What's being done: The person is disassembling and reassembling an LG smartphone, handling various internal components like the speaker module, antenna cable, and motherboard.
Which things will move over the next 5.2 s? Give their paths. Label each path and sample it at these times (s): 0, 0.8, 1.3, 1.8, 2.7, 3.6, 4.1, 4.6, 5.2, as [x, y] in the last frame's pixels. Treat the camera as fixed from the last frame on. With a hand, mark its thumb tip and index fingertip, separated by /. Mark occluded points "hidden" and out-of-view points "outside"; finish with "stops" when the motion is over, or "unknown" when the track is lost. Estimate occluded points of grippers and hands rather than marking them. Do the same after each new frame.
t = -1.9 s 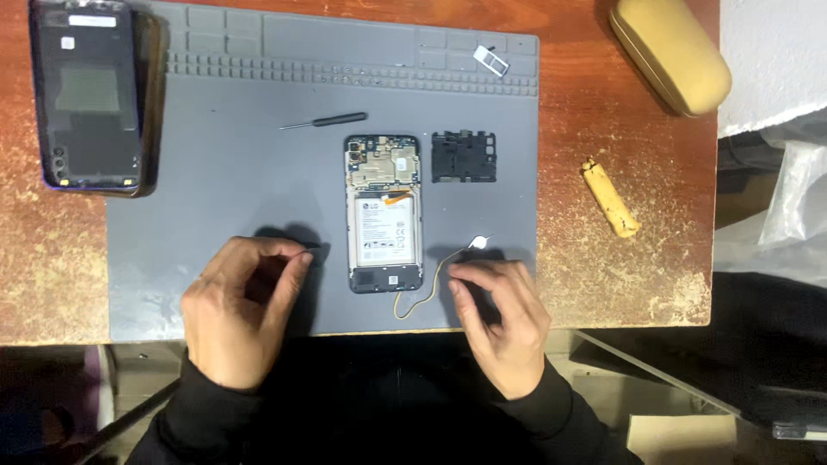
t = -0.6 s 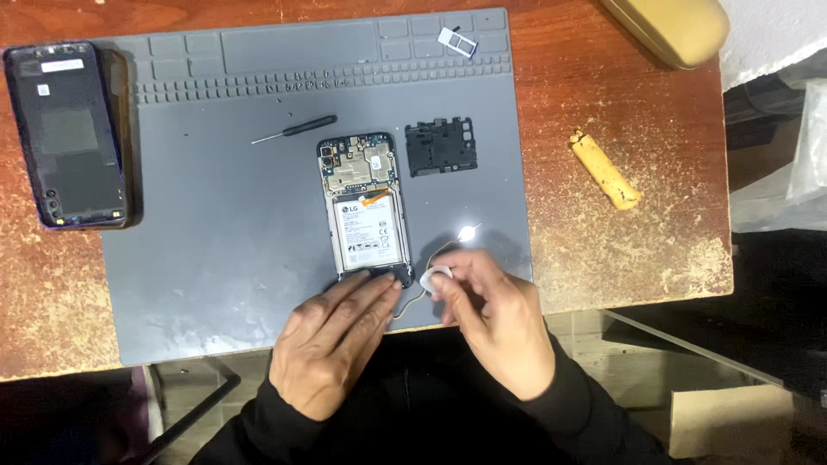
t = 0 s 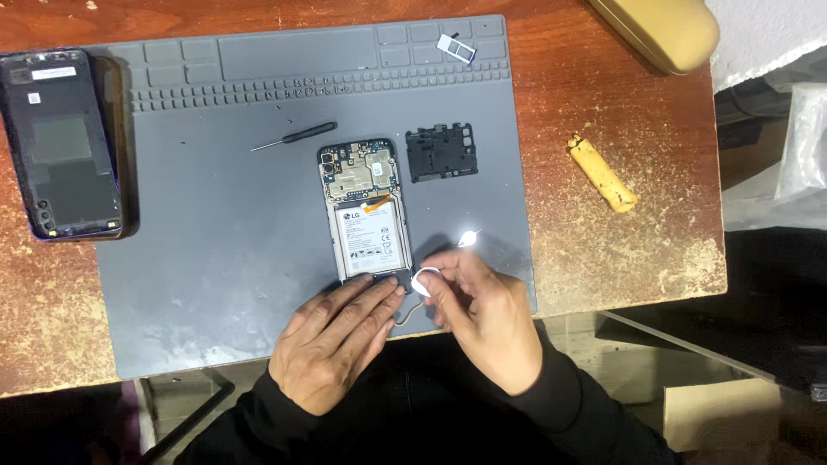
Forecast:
thin metal pry pick: [425, 280] [417, 279] [430, 281] [389, 288] [320, 299] [323, 298] [319, 300] stops
left hand: [388, 316]/[398, 290] [390, 313]/[400, 290] [374, 322]/[371, 294] [335, 352]/[331, 332] [312, 303]/[310, 301] [325, 293]/[318, 307] stops
right hand: [425, 284]/[428, 274] [419, 273]/[418, 268] [435, 277]/[435, 265] [388, 338]/[380, 329] [377, 303]/[370, 285] [352, 304]/[342, 294] [362, 300]/[343, 294] stops

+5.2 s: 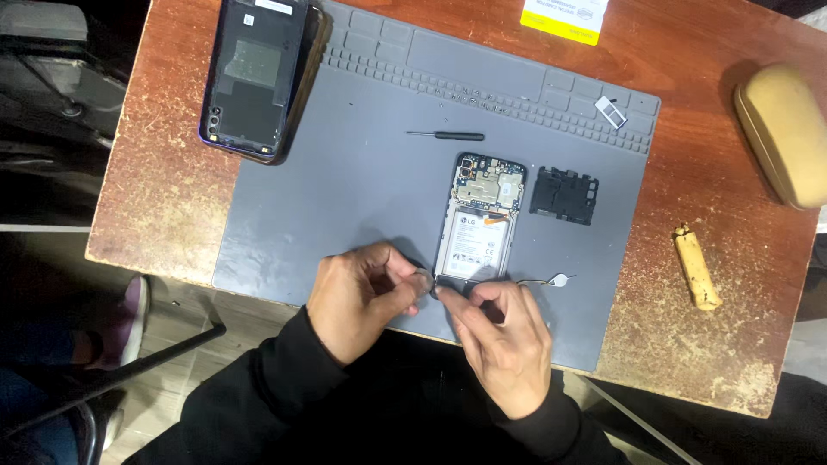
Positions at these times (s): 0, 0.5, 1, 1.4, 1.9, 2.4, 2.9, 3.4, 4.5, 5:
thin metal pry pick: [421, 282] [421, 283] [423, 281] [428, 278] [426, 283] [372, 213] [396, 124] [415, 106] [611, 165] [611, 165]
left hand: [427, 278]/[416, 291] [424, 278]/[417, 288] [424, 278]/[417, 292] [429, 275]/[419, 290] [423, 282]/[417, 294] [373, 217]/[365, 217] [401, 120]/[381, 125] [408, 106]/[404, 109] [530, 85]/[541, 75] [443, 143]/[446, 134]
right hand: [456, 298]/[445, 290] [455, 298]/[445, 290] [457, 297]/[444, 290] [450, 300]/[455, 291] [454, 301]/[446, 290] [531, 308]/[535, 294] [555, 304]/[562, 283] [576, 297]/[584, 278] [614, 323]/[622, 307] [581, 308]/[587, 291]

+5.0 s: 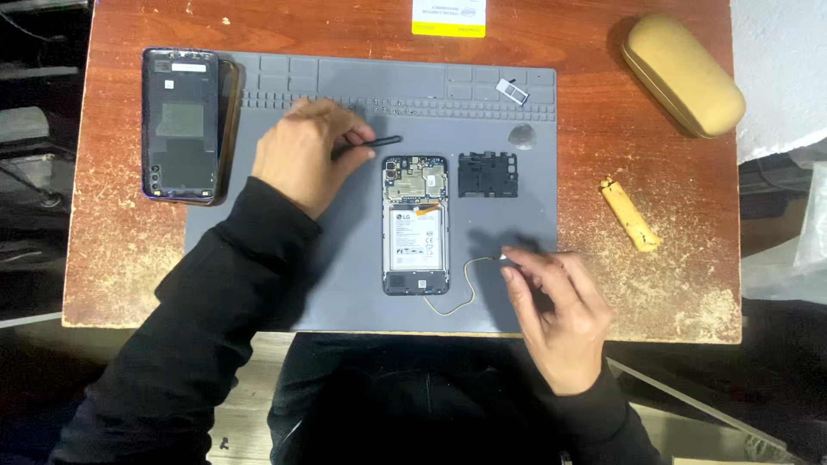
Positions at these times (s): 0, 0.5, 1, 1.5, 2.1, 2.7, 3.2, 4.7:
small black screwdriver: [368, 143] [445, 244] [516, 278] [528, 285] [506, 283] [450, 283] [423, 276] [424, 271]
left hand: [365, 150]/[366, 141] [436, 246]/[431, 241] [362, 137]/[362, 132] [347, 108]/[339, 127] [376, 258]/[375, 254] [373, 279]/[372, 270] [376, 279]/[374, 268] [379, 269]/[378, 260]
right hand: [510, 268]/[511, 251] [455, 268]/[462, 231] [507, 280]/[507, 272] [520, 285]/[521, 277] [495, 282]/[496, 275] [457, 289]/[457, 281] [429, 284]/[432, 275] [433, 280]/[435, 270]

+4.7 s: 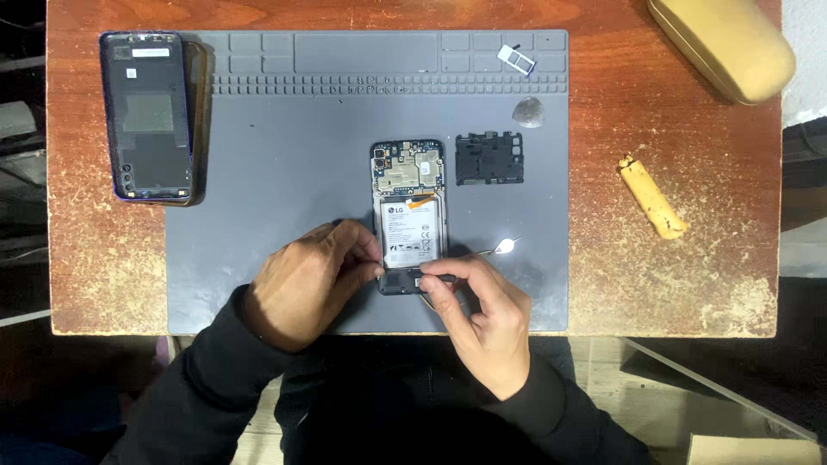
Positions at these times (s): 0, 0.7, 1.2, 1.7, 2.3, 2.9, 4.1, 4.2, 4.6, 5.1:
small black screwdriver: [420, 270] [416, 269] [412, 268] [411, 269] [413, 268] [411, 271] [399, 279] [398, 279] [392, 283] hidden
right hand: [428, 282]/[431, 270] [427, 275]/[423, 265] [424, 275]/[422, 270] [423, 276]/[421, 271] [424, 276]/[421, 269] [421, 278]/[418, 271] [406, 282]/[405, 278] [405, 284]/[404, 280] [399, 289]/[397, 284] [370, 283]/[383, 261]

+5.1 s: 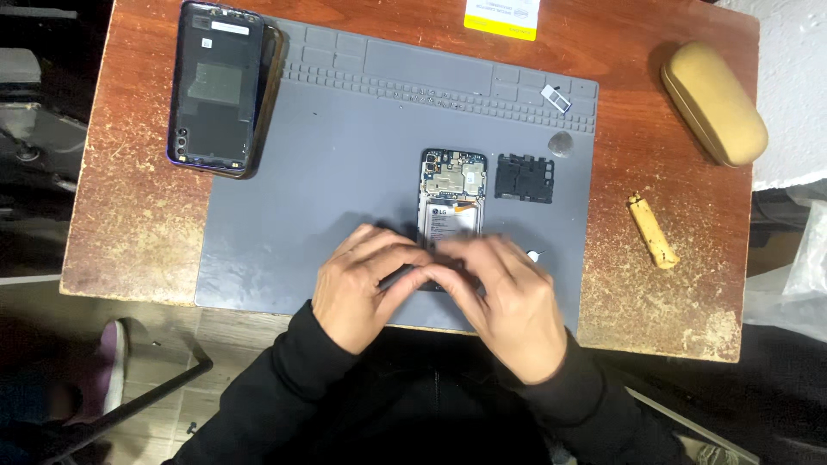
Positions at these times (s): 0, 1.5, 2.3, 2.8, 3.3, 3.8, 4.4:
left hand: [431, 270]/[428, 260] [426, 277]/[421, 267] [432, 278]/[427, 267] [433, 279]/[424, 265] [440, 285]/[427, 259] [431, 283]/[421, 269] [388, 133]/[391, 120]
right hand: [430, 270]/[444, 251] [404, 281]/[449, 270] [423, 269]/[457, 280] [404, 277]/[463, 280] [415, 279]/[456, 276] [404, 280]/[461, 283] [465, 266]/[517, 288]

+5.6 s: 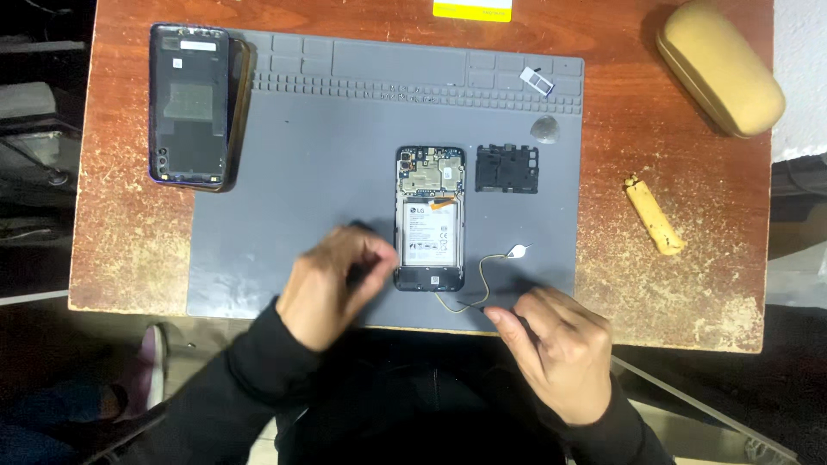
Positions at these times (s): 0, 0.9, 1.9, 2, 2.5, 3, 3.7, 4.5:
opened LG smartphone: [429, 218] [430, 219] [428, 190] stops
small black screwdriver: [494, 310] [467, 295] [465, 261] [462, 262] [442, 259] stops
left hand: [389, 263]/[386, 262] [392, 276]/[377, 270] [393, 254]/[384, 242] [394, 261]/[382, 248] [392, 259]/[385, 255] stops
right hand: [494, 307]/[528, 335] [471, 300]/[478, 299] [477, 265]/[479, 264] [475, 267]/[477, 267] [453, 271]/[450, 259] stops

